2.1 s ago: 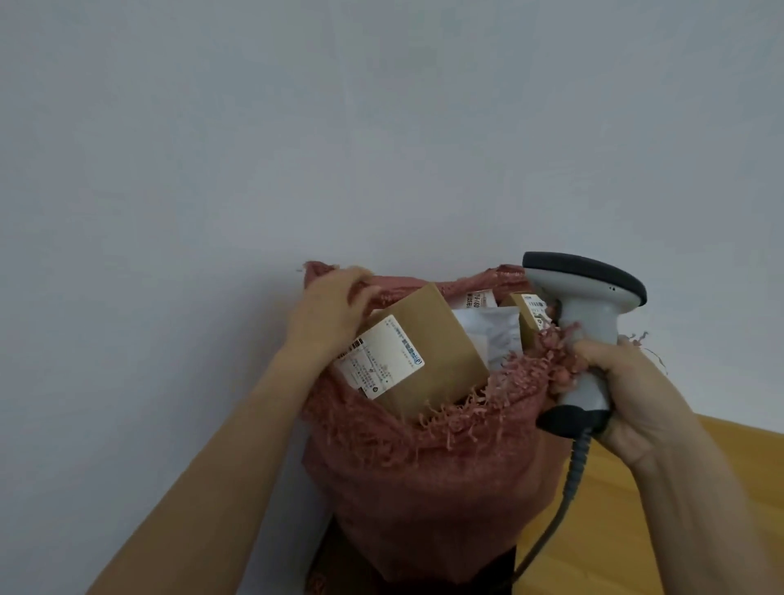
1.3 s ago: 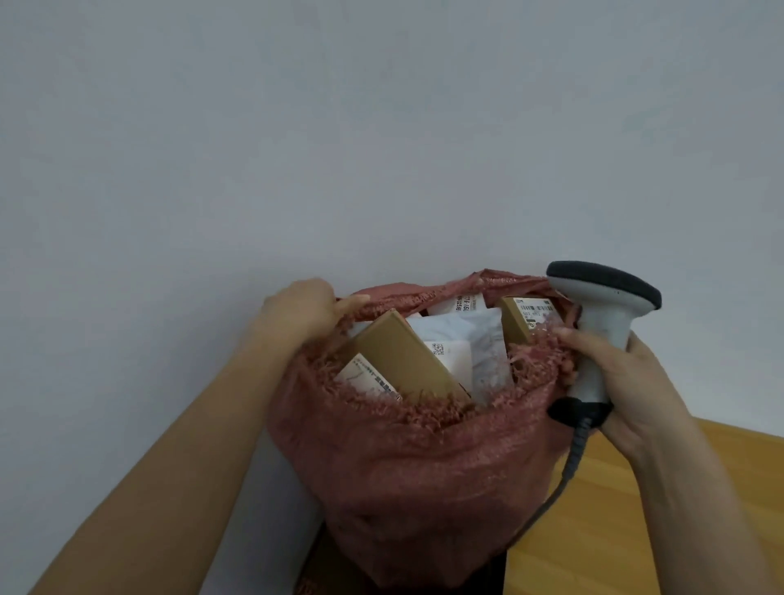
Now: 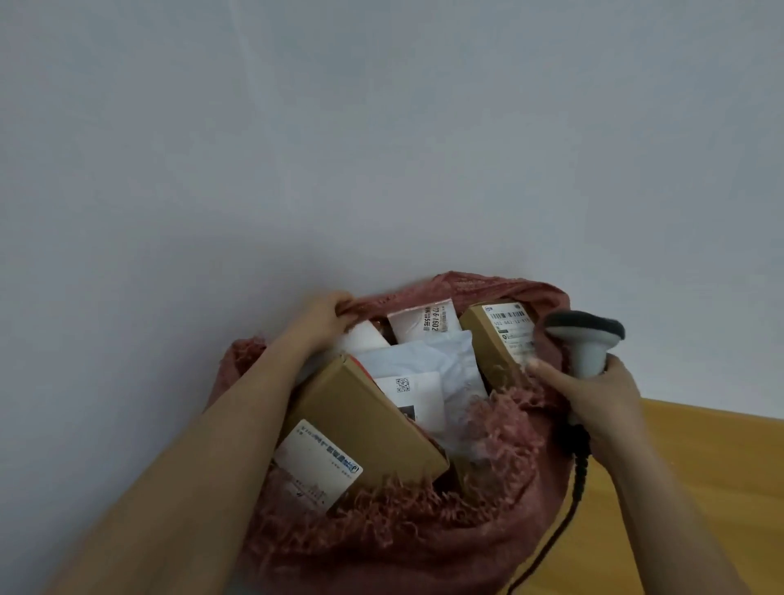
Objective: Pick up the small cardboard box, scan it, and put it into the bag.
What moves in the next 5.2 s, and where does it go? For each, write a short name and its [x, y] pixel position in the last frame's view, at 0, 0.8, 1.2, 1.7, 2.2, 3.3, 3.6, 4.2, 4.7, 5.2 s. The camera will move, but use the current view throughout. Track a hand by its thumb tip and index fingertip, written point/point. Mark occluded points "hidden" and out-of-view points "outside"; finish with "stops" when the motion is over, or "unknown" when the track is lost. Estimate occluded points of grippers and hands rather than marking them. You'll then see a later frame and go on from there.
gray handheld barcode scanner: [586, 366] [626, 261] [602, 271] [613, 314] [487, 409] [559, 427] [572, 422] [613, 469] [654, 484] outside
red woven sack: [398, 485] [383, 454] [382, 448] [389, 446] [384, 457] [383, 468] [370, 470] [374, 455] [385, 438] [385, 438]
left hand: [356, 315]/[354, 311] [230, 241]/[231, 241] [248, 250]/[251, 253] [302, 261]/[263, 244] [264, 387]/[198, 406] [236, 372]/[267, 348] [109, 248]/[116, 256] [252, 347]/[236, 279] [291, 301]/[295, 267] [570, 344]/[584, 349]
right hand: [525, 356]/[565, 355] [577, 267]/[595, 265] [562, 272]/[582, 269] [556, 294]/[577, 309] [435, 416]/[471, 396] [490, 443]/[512, 418] [501, 437]/[523, 412] [564, 521]/[560, 468] [623, 507]/[588, 464] outside

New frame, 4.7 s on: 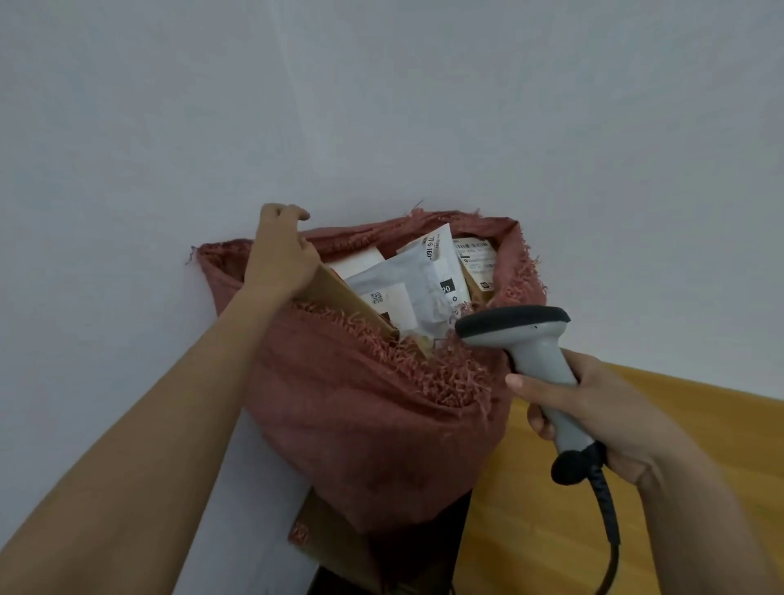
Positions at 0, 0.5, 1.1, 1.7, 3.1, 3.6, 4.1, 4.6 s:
gray handheld barcode scanner: [544, 374] outside outside outside outside outside outside outside
left hand: [296, 236]/[302, 211] [502, 270]/[518, 278] outside outside outside outside/[748, 550] outside/[748, 532] [711, 405]/[624, 370]
right hand: [506, 381]/[505, 365] [783, 436]/[705, 429] outside outside outside outside outside outside

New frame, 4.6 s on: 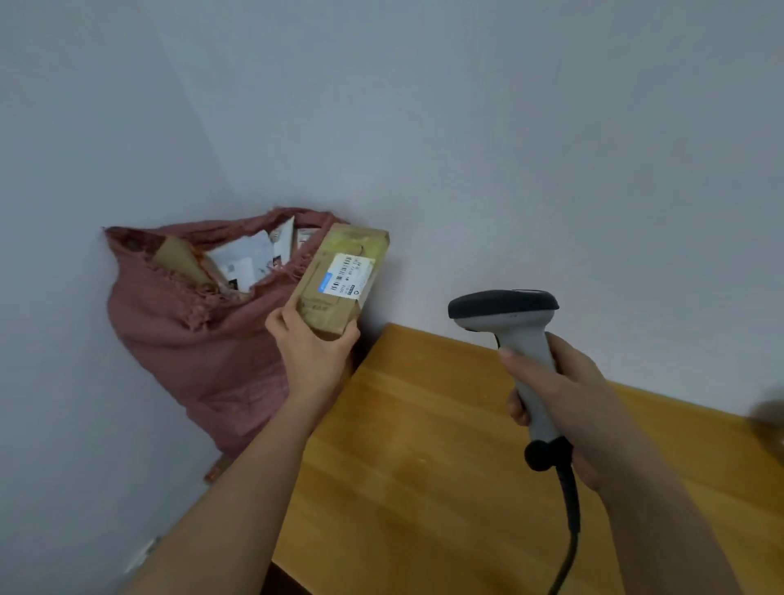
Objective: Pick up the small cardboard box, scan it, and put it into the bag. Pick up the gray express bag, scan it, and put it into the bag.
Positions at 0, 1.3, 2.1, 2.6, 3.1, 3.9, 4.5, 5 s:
gray handheld barcode scanner: [528, 364] outside outside outside outside outside outside [549, 382]
small taped box with blue-marked label: [342, 278] hidden hidden hidden hidden hidden [269, 276] [269, 276]
gray plastic express bag: outside outside outside [656, 564] [629, 558] [649, 565] [599, 513] [424, 351]
left hand: [354, 324]/[299, 299] [613, 358]/[621, 347] outside [583, 497]/[539, 479] [596, 590]/[534, 574] outside/[587, 594] [533, 510]/[545, 502] [378, 343]/[390, 333]
right hand: [498, 347]/[497, 348] outside outside outside outside/[781, 555] outside outside [527, 362]/[520, 373]

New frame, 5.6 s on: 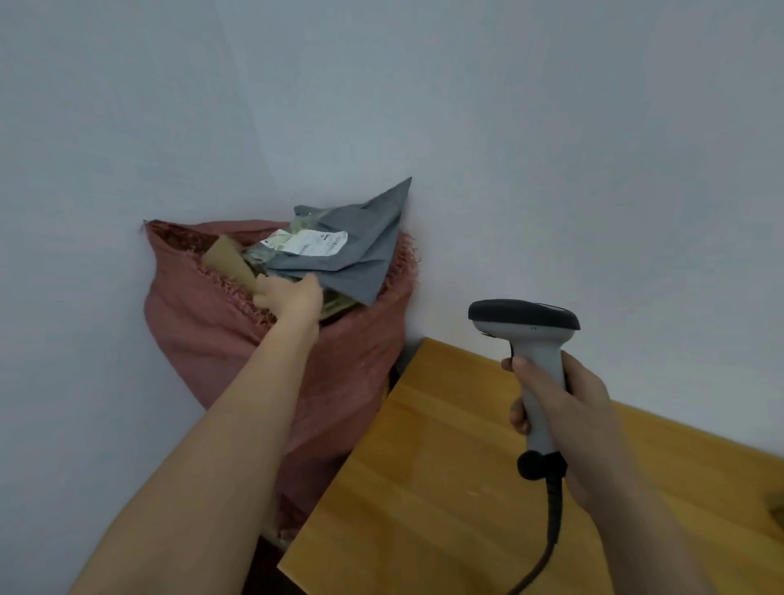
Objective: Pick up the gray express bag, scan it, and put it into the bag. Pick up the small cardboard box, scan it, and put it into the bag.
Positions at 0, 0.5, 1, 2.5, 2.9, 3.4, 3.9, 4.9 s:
gray handheld barcode scanner: [538, 374] [763, 453] outside outside outside outside outside outside
small cardboard box with 010 label: outside outside outside outside [779, 534] outside outside outside
left hand: [308, 280]/[267, 281] [485, 302]/[484, 283] outside outside/[765, 547] [761, 551]/[774, 496] outside outside/[767, 539] outside
right hand: [514, 355]/[506, 363] [735, 423]/[715, 429] outside outside outside outside outside outside

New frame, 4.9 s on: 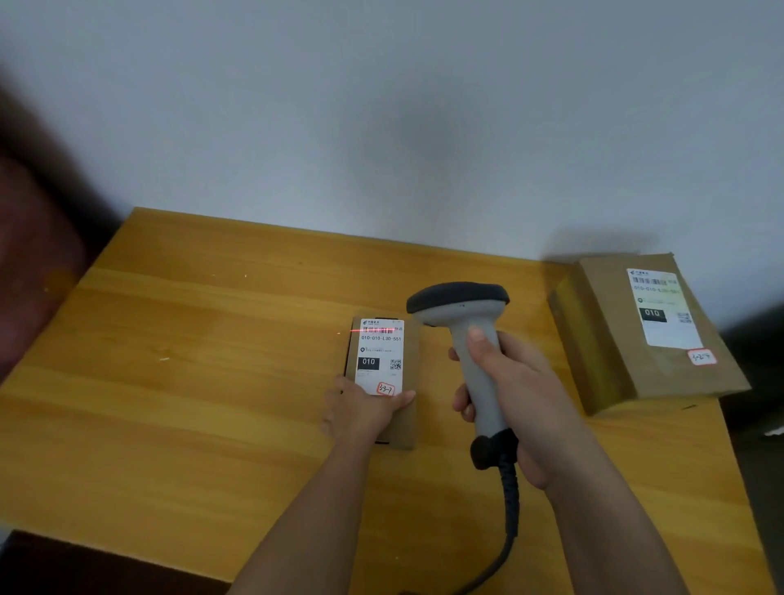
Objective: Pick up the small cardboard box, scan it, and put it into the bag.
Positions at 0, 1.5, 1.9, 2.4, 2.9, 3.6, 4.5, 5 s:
gray handheld barcode scanner: [475, 359] outside outside outside outside outside outside outside
red woven sack: [31, 264] [31, 264] [31, 264] [31, 264] outside outside outside outside
small cardboard box with 010 label: [380, 378] hidden outside outside outside outside outside outside
left hand: [414, 391]/[348, 386] outside outside outside outside outside outside outside
right hand: [464, 325]/[447, 346] outside outside outside outside outside outside outside

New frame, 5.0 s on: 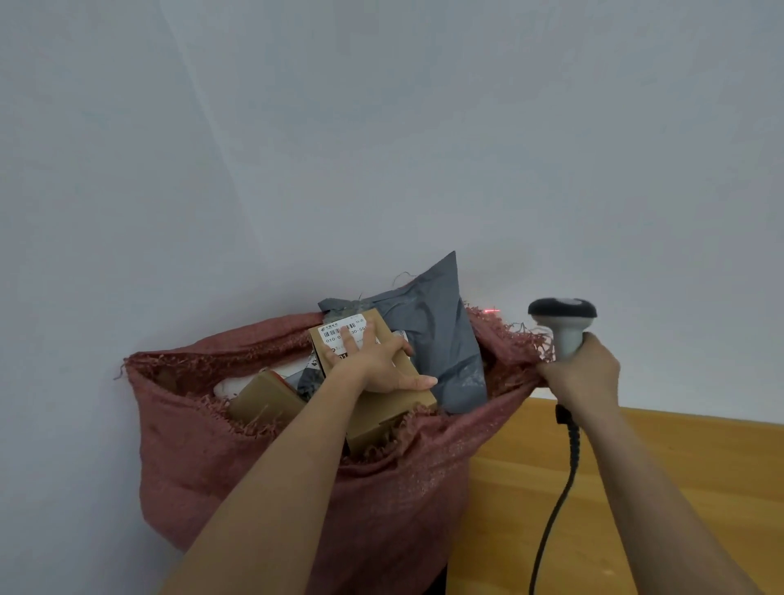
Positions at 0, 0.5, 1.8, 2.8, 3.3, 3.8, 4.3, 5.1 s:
gray handheld barcode scanner: [565, 350] [579, 327] [579, 349] [583, 286] [550, 297] [529, 298] [525, 256] [543, 282]
red woven sack: [325, 466] [331, 473] [328, 485] [324, 465] [345, 427] [341, 419] [369, 395] [359, 421]
small cardboard box with 010 label: [372, 377] [377, 386] [393, 393] [360, 343] stops
left hand: [436, 384]/[414, 353] [402, 390]/[383, 321] [403, 419]/[367, 326] [322, 397]/[319, 387] [325, 309]/[319, 290] [292, 280]/[291, 282] [313, 251]/[302, 223] [380, 277]/[378, 288]
right hand: [541, 368]/[562, 355] [540, 339]/[555, 333] [521, 349]/[525, 340] [526, 296]/[554, 275] [508, 304]/[533, 292] [499, 308]/[520, 299] [496, 256]/[513, 252] [507, 285]/[522, 273]

